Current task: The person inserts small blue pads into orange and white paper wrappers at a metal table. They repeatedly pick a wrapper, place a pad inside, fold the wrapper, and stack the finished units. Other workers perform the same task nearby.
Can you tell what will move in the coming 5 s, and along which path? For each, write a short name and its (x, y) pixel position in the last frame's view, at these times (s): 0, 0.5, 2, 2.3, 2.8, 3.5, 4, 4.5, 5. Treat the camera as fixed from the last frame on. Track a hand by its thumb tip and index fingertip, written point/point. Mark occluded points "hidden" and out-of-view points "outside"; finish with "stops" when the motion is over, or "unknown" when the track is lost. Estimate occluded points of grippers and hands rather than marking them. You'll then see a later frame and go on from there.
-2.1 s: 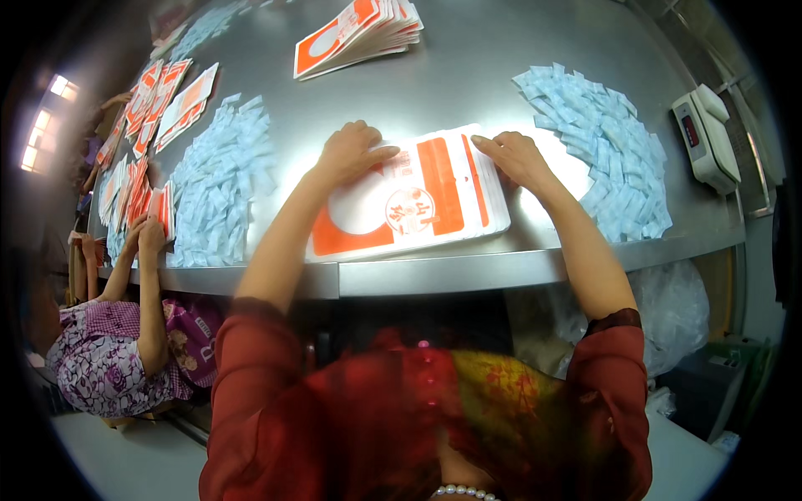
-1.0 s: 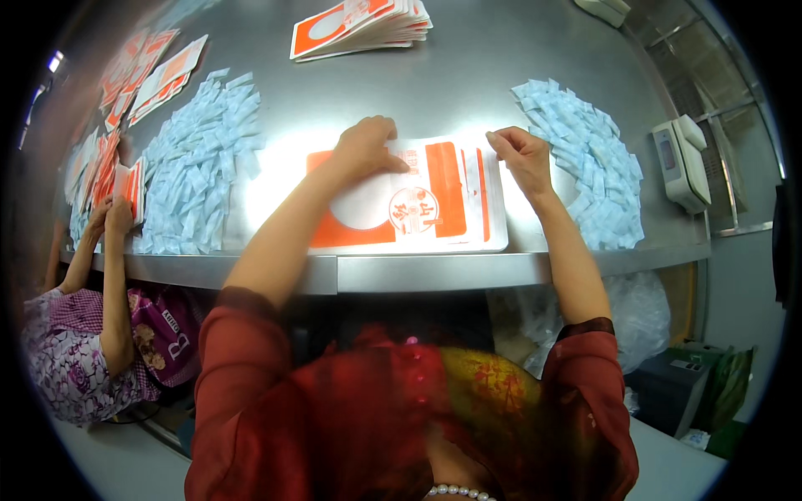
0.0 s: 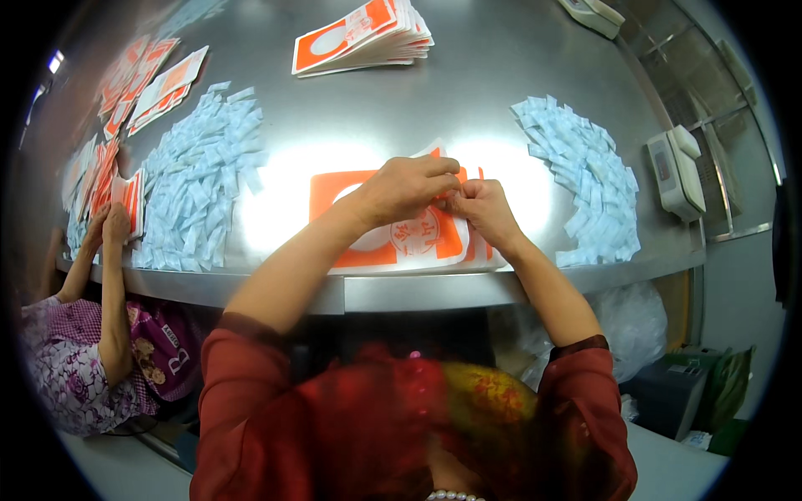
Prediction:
orange and white wrapper: (388, 215) (387, 216) (391, 216) (393, 211) (393, 212) (379, 213) (350, 217) (347, 221) (337, 221)
left hand: (437, 194)/(450, 184) (436, 194)/(428, 191) (426, 227)/(406, 209) (421, 208)/(399, 193) (420, 210)/(401, 194) (412, 222)/(396, 192) (404, 233)/(393, 196) (431, 192)/(426, 154) (415, 189)/(414, 166)
right hand: (440, 196)/(445, 206) (435, 198)/(454, 213) (453, 199)/(466, 199) (533, 142)/(536, 150) (549, 152)/(542, 154) (489, 185)/(508, 180) (455, 203)/(480, 193) (446, 191)/(472, 183) (443, 195)/(462, 185)

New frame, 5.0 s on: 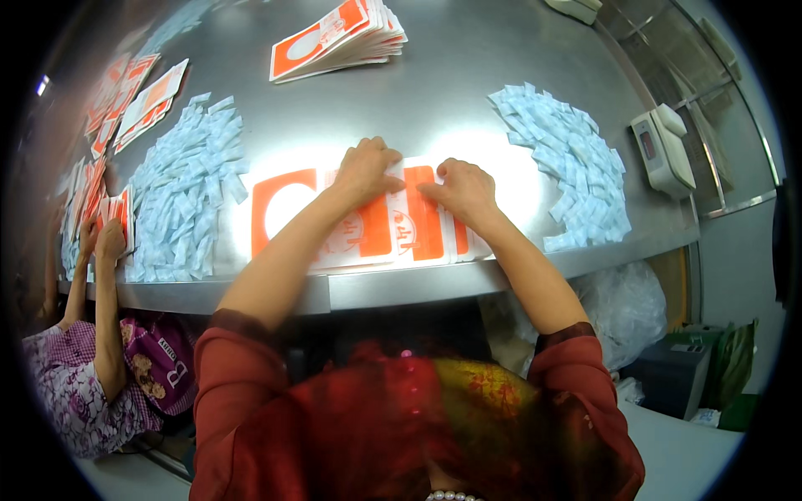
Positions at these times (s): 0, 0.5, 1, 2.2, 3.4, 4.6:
orange and white wrapper: (322, 223) (287, 228) stops
left hand: (397, 185)/(395, 163) (399, 182)/(395, 157) (396, 160)/(388, 147) (406, 190)/(407, 192) (428, 204)/(407, 195) (423, 207)/(394, 191)
right hand: (425, 189)/(444, 178) (431, 181)/(435, 180) (420, 187)/(424, 197) (427, 198)/(436, 197) (461, 174)/(462, 171) (467, 154)/(470, 157)

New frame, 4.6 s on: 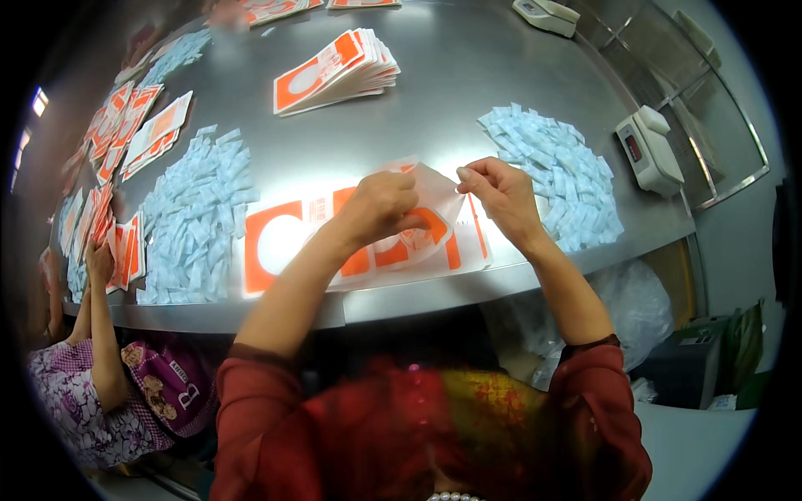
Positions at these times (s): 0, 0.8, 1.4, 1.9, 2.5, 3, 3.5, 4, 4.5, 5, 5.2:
orange and white wrapper: (382, 228) (350, 241) (347, 245) (346, 243) (346, 243) (346, 243) (342, 246) (326, 245) (318, 241) stops
orange and white wrapper: hidden (382, 238) (382, 238) (382, 238) (380, 236) (382, 233) (407, 217) (405, 220) (439, 198) (462, 212) (474, 222)
left hand: (423, 226)/(397, 212) (417, 193)/(395, 177) (396, 192)/(390, 193) (395, 192)/(399, 189) (395, 191)/(399, 186) (394, 194)/(395, 183) (376, 190)/(393, 166) (372, 195)/(378, 165) (362, 190)/(372, 167) (355, 186)/(368, 161) (354, 188)/(367, 161)
right hand: (460, 174)/(463, 177) (439, 203)/(437, 207) (454, 206)/(464, 218) (439, 200)/(446, 191) (435, 200)/(436, 207) (425, 206)/(428, 213) (434, 190)/(435, 194) (445, 189)/(448, 200) (499, 173)/(506, 184) (552, 214)/(540, 208) (553, 225)/(538, 214)

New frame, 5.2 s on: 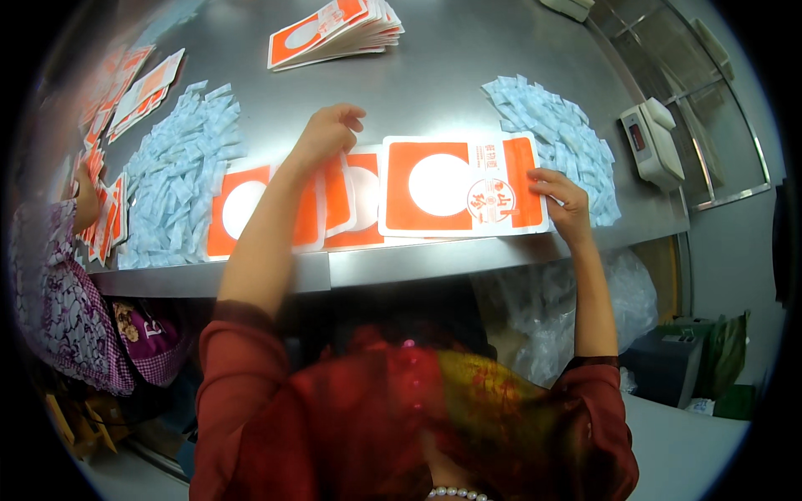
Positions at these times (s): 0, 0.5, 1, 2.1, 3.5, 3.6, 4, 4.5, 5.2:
orange and white wrapper: (465, 185) (396, 186) (367, 185) (374, 201) (353, 197) (353, 197) (352, 190) stops
left hand: (343, 143)/(359, 118) (352, 149)/(369, 121) (367, 154)/(374, 136) (423, 159)/(417, 155) (384, 206)/(369, 183) (383, 205)/(368, 183) (380, 181)/(364, 166) (389, 187)/(367, 171) (387, 187)/(366, 171)
right hand: (549, 199)/(534, 186) (472, 182)/(464, 168) (428, 159)/(428, 168) (427, 158)/(428, 166) (429, 169)/(434, 172) (427, 168)/(433, 172) (432, 141)/(440, 156) (542, 167)/(541, 164) (445, 130)/(443, 127)

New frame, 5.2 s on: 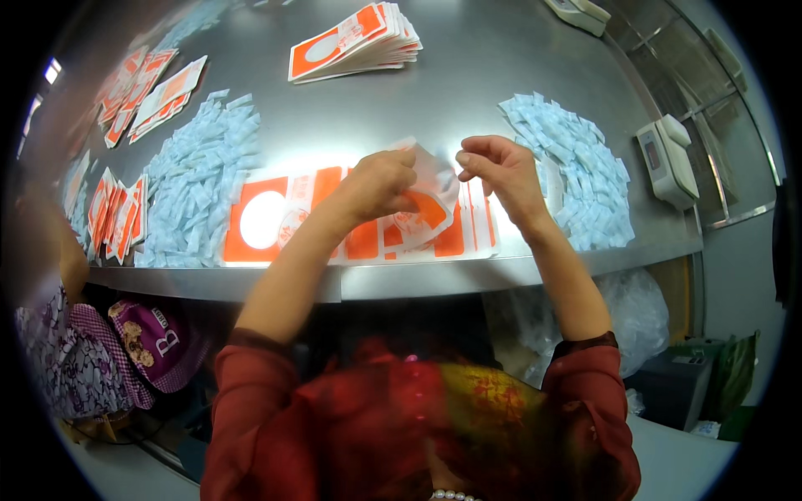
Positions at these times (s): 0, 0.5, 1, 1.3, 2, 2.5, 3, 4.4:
orange and white wrapper: (381, 207) (389, 197) (330, 217) (327, 215) (327, 215) hidden hidden hidden
orange and white wrapper: (395, 213) (395, 213) (395, 213) (395, 213) (390, 209) (378, 207) (390, 217) (398, 217)
left hand: (412, 208)/(392, 192) (422, 193)/(418, 155) (424, 181)/(410, 171) (398, 184)/(397, 178) (398, 163)/(390, 158) (413, 172)/(425, 149) (437, 184)/(438, 182) (439, 222)/(441, 202)
right hand: (472, 155)/(469, 151) (448, 194)/(443, 175) (401, 219)/(389, 216) (460, 168)/(464, 162) (451, 178)/(450, 182) (442, 185)/(448, 196) (442, 179)/(450, 189) (455, 195)/(464, 203)

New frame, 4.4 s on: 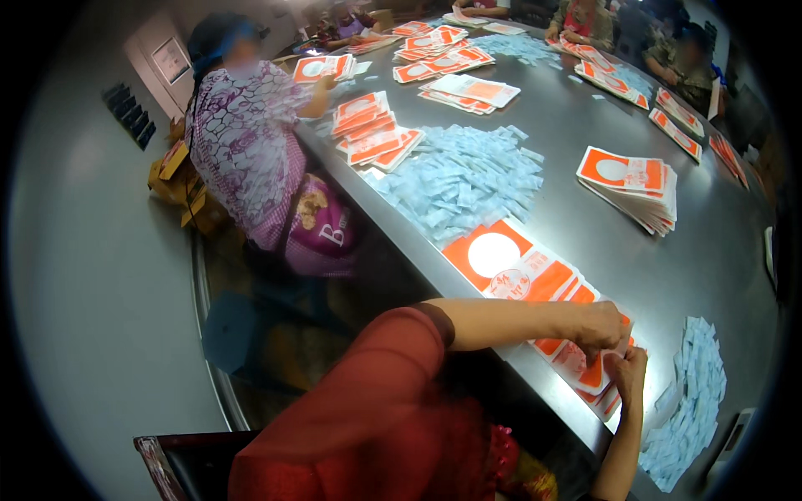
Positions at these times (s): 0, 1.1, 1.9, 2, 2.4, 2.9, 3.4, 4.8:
orange and white wrapper: (570, 336) (572, 324) (581, 321) (575, 324) (538, 298) (534, 294) (534, 294) hidden
left hand: (593, 362)/(606, 350) (588, 345)/(588, 321) (610, 340)/(634, 304) (618, 314)/(634, 273) (615, 325)/(596, 315) (584, 307)/(593, 309) (589, 304)/(607, 302) (607, 337)/(615, 335)
right hand: (613, 353)/(613, 364) (678, 365)/(678, 367) (618, 353)/(622, 336) (616, 359)/(618, 336) (580, 336)/(574, 326) (636, 345)/(634, 334) (642, 341)/(642, 327) (608, 339)/(608, 356)

